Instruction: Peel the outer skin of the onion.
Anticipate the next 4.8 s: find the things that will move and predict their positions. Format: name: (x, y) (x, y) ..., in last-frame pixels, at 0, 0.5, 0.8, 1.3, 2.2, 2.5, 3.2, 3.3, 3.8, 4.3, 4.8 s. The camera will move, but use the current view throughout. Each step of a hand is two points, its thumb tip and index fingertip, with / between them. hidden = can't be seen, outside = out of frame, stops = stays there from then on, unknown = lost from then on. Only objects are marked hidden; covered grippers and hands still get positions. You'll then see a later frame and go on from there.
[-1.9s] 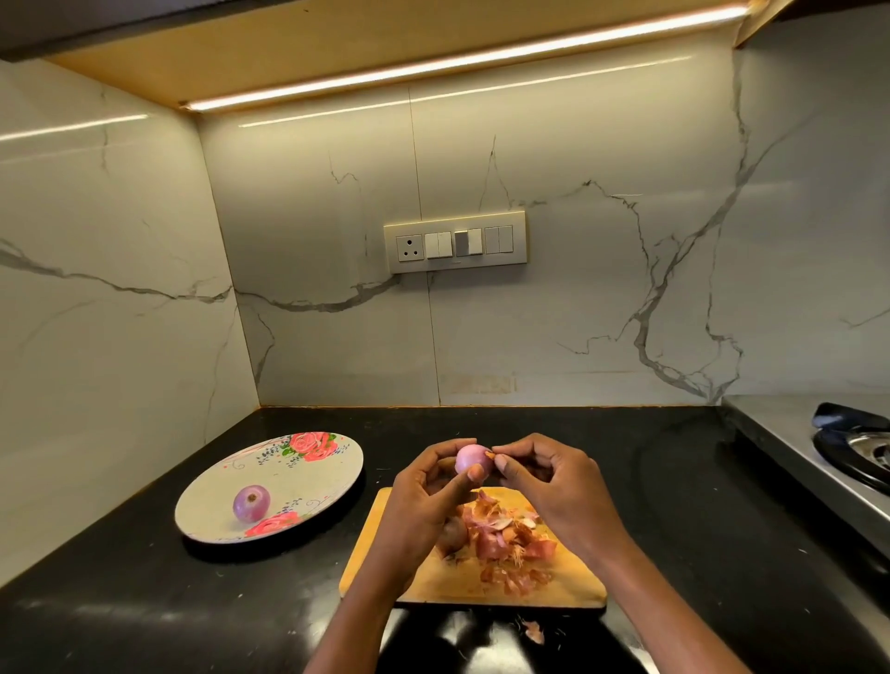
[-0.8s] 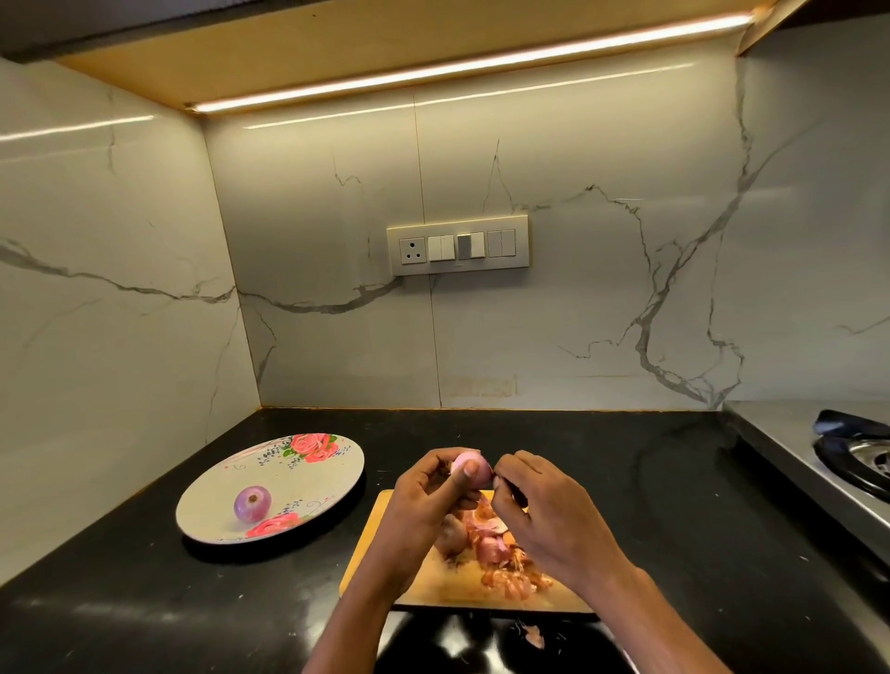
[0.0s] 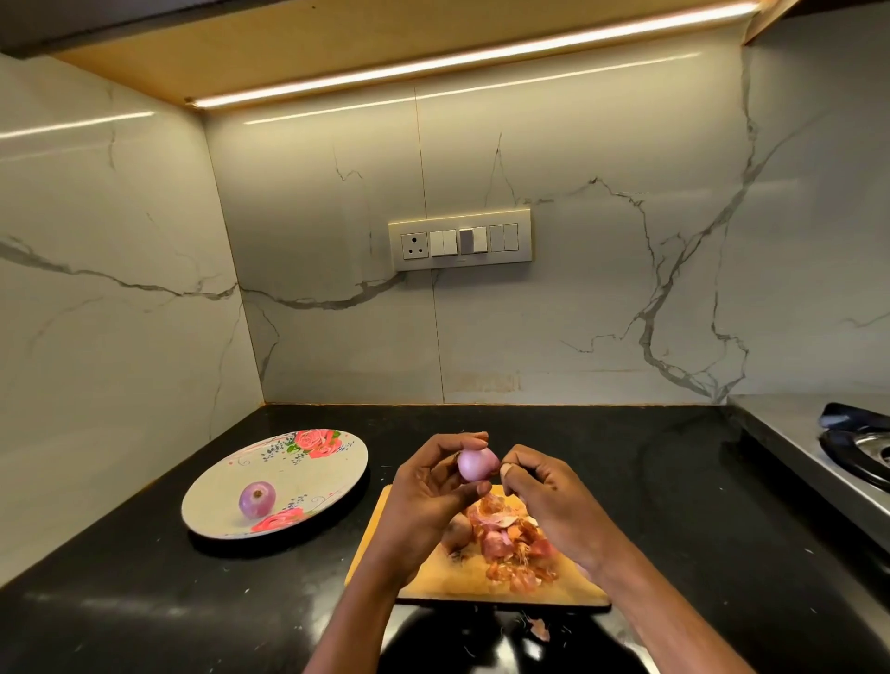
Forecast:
small purple peeled onion: (477, 463) (477, 463) (475, 465) (453, 445) (474, 459) (475, 467) (470, 467) (471, 468) (478, 466) (474, 464) (475, 455)
left hand: (488, 489)/(478, 446) (486, 491)/(479, 457) (494, 469)/(484, 446) (457, 451)/(455, 427) (487, 481)/(476, 438) (486, 493)/(479, 449) (476, 494)/(471, 457) (477, 496)/(472, 459) (488, 492)/(483, 449) (482, 489)/(481, 448) (481, 474)/(474, 434)
right hand: (499, 467)/(503, 495) (501, 469)/(504, 495) (497, 469)/(501, 497) (495, 469)/(492, 493) (500, 468)/(493, 453) (499, 481)/(497, 474) (492, 473)/(488, 458) (493, 474)/(488, 462) (504, 477)/(496, 466) (494, 482)/(492, 473) (499, 469)/(495, 448)

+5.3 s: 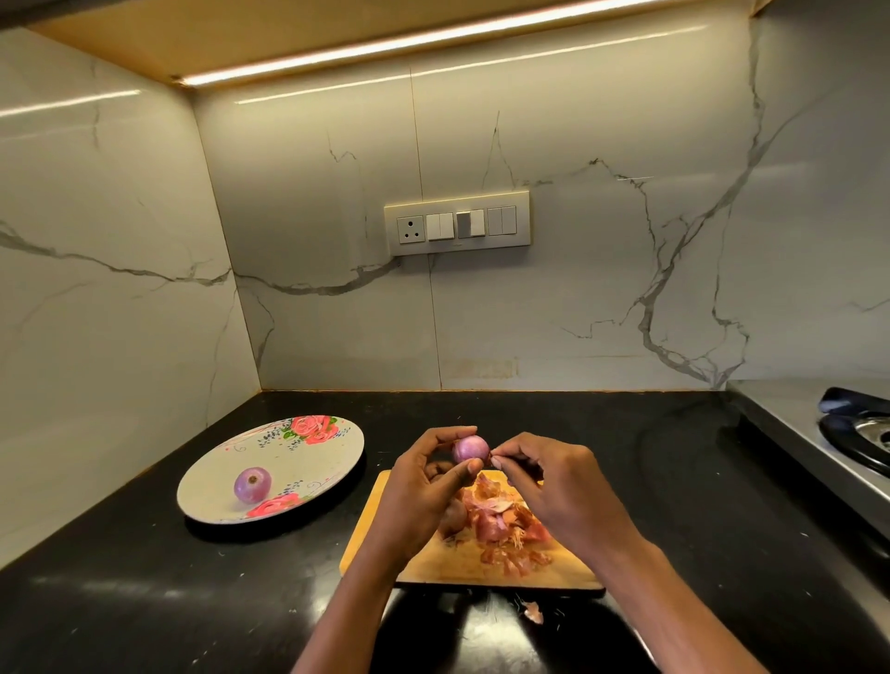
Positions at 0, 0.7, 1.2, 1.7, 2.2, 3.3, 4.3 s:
left hand: (478, 465)/(473, 430) (483, 467)/(470, 431) (481, 471)/(467, 433) (492, 486)/(472, 434) (490, 480)/(473, 432) (497, 486)/(474, 447) (487, 466)/(472, 424)
right hand: (495, 463)/(490, 455) (495, 454)/(496, 454) (493, 458)/(490, 446) (497, 451)/(497, 453) (495, 453)/(490, 442) (519, 425)/(511, 423) (499, 443)/(491, 431)

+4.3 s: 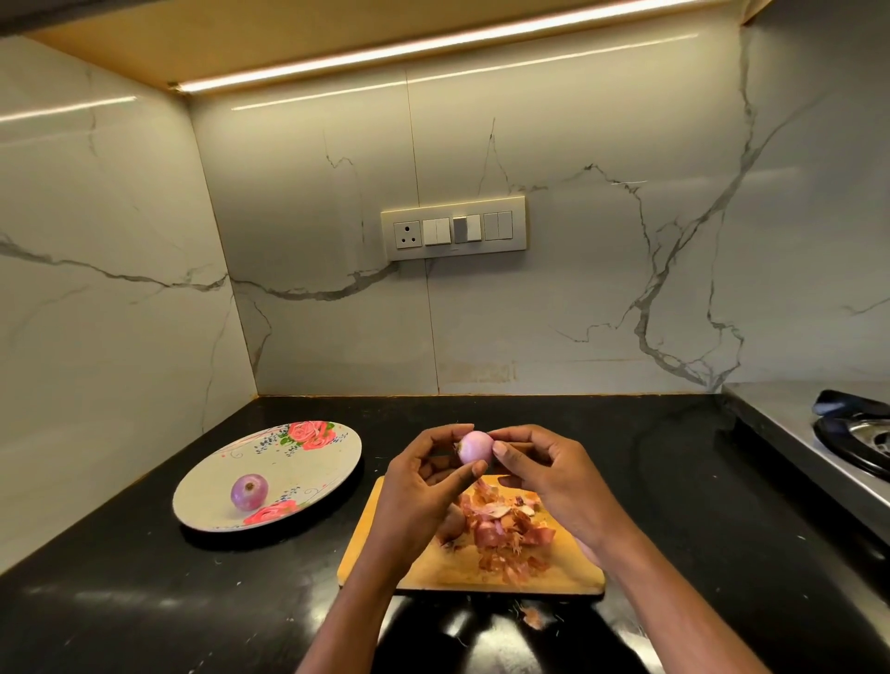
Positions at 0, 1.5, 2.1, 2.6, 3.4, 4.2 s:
left hand: (485, 471)/(469, 429) (493, 480)/(470, 439) (488, 469)/(472, 443) (483, 461)/(477, 441) (470, 451)/(473, 439) (470, 450)/(465, 428)
right hand: (497, 448)/(488, 436) (511, 439)/(501, 441) (496, 456)/(492, 452) (507, 438)/(495, 447) (494, 450)/(490, 448) (524, 427)/(511, 440)

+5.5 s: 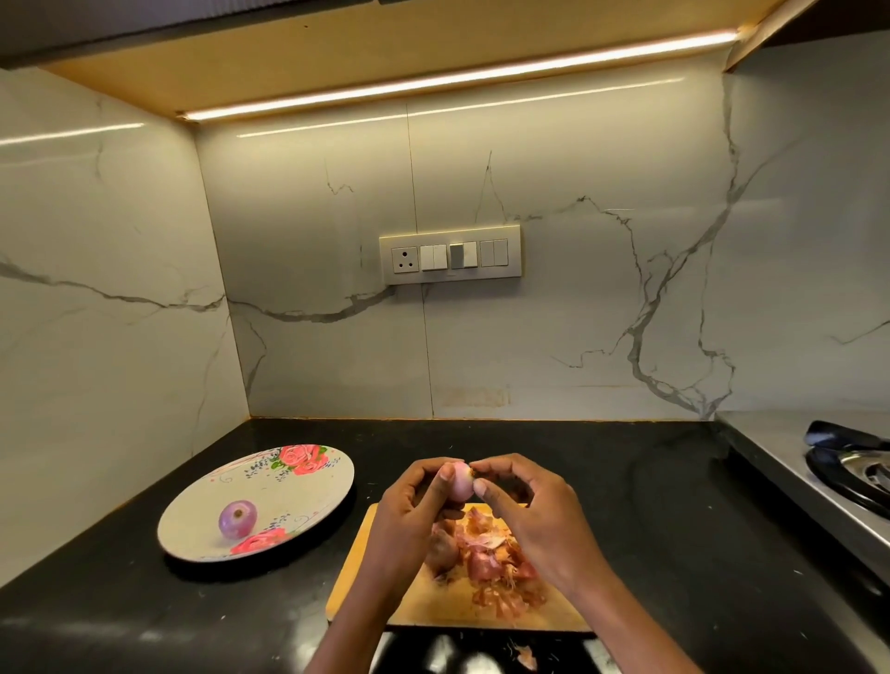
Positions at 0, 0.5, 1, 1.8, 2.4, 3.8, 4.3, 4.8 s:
small purple peeled onion: (459, 481) (463, 483) (452, 478) (454, 447) (451, 424) (462, 461) (464, 469) (407, 466)
left hand: (449, 473)/(461, 462) (470, 486)/(465, 465) (446, 470)/(450, 462) (452, 448)/(452, 440) (460, 442)/(455, 425) (438, 434)/(448, 438) (458, 445)/(454, 437) (433, 433)/(426, 427)
right hand: (472, 483)/(469, 467) (490, 476)/(490, 481) (472, 482)/(470, 460) (473, 446)/(469, 444) (475, 435)/(471, 436) (469, 449)/(471, 427) (481, 446)/(478, 447) (463, 459)/(462, 463)

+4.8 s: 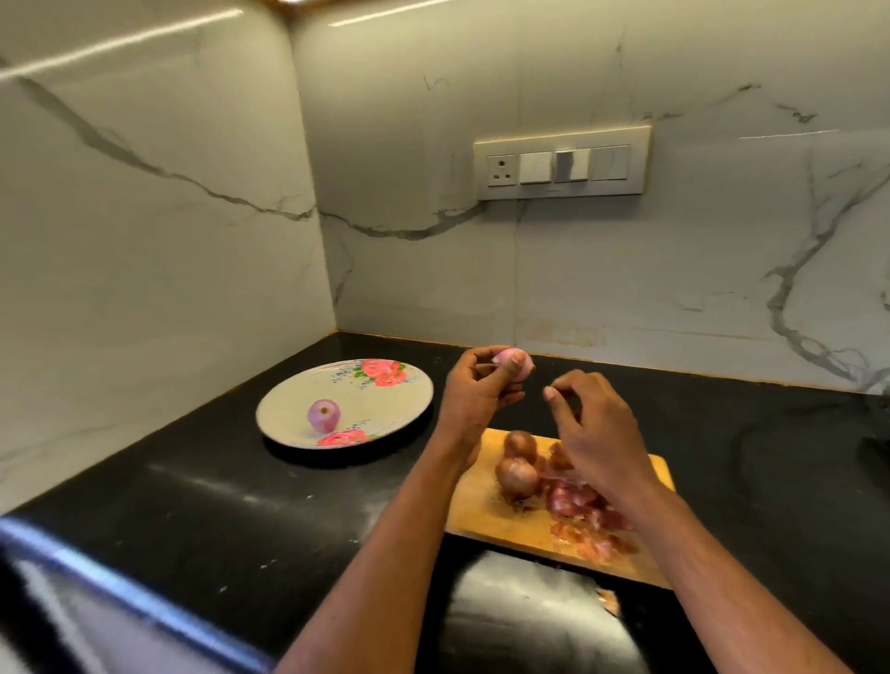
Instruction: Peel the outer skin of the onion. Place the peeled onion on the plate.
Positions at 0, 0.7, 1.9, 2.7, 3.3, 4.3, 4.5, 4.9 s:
small purple peeled onion: (513, 364) (379, 388) hidden (354, 398) stops
small brown-skinned onion: (520, 446) (520, 446) (520, 446) (513, 418) (522, 396) (528, 388) stops
left hand: (517, 358)/(509, 352) (396, 389)/(370, 372) (340, 394)/(337, 391) (522, 419)/(516, 398) (521, 385)/(524, 382) (539, 399)/(530, 370) (544, 408)/(540, 374) (535, 393)/(531, 366)
right hand: (548, 390)/(546, 395) (467, 401)/(466, 392) (354, 408)/(357, 383) (547, 432)/(542, 409) (533, 402)/(531, 383) (554, 390)/(550, 383) (566, 386)/(560, 386) (550, 392)/(548, 378)

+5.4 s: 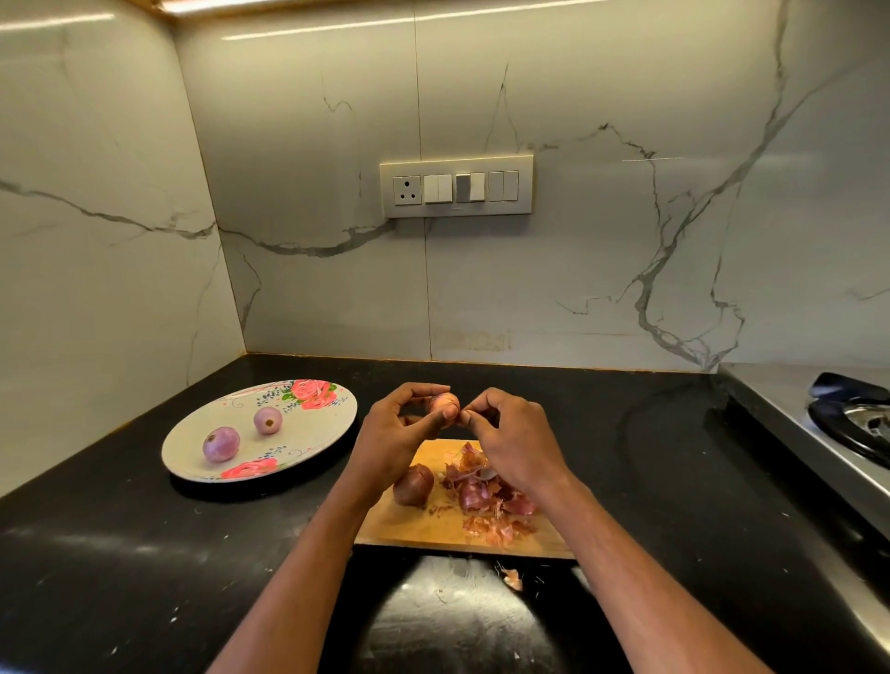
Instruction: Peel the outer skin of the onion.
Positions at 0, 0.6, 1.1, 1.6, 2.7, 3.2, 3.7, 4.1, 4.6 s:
left hand: (453, 411)/(447, 384) (445, 400)/(444, 374) (456, 415)/(449, 387) (453, 408)/(443, 384) (461, 421)/(446, 389) (452, 416)/(447, 385) (444, 403)/(444, 387) (444, 400)/(454, 380) (436, 396)/(443, 384)
right hand: (463, 410)/(461, 415) (463, 397)/(458, 394) (472, 406)/(464, 412) (460, 407)/(458, 402) (476, 393)/(472, 395) (478, 410)/(468, 411) (467, 401)/(465, 376) (461, 401)/(456, 393) (470, 417)/(461, 417)

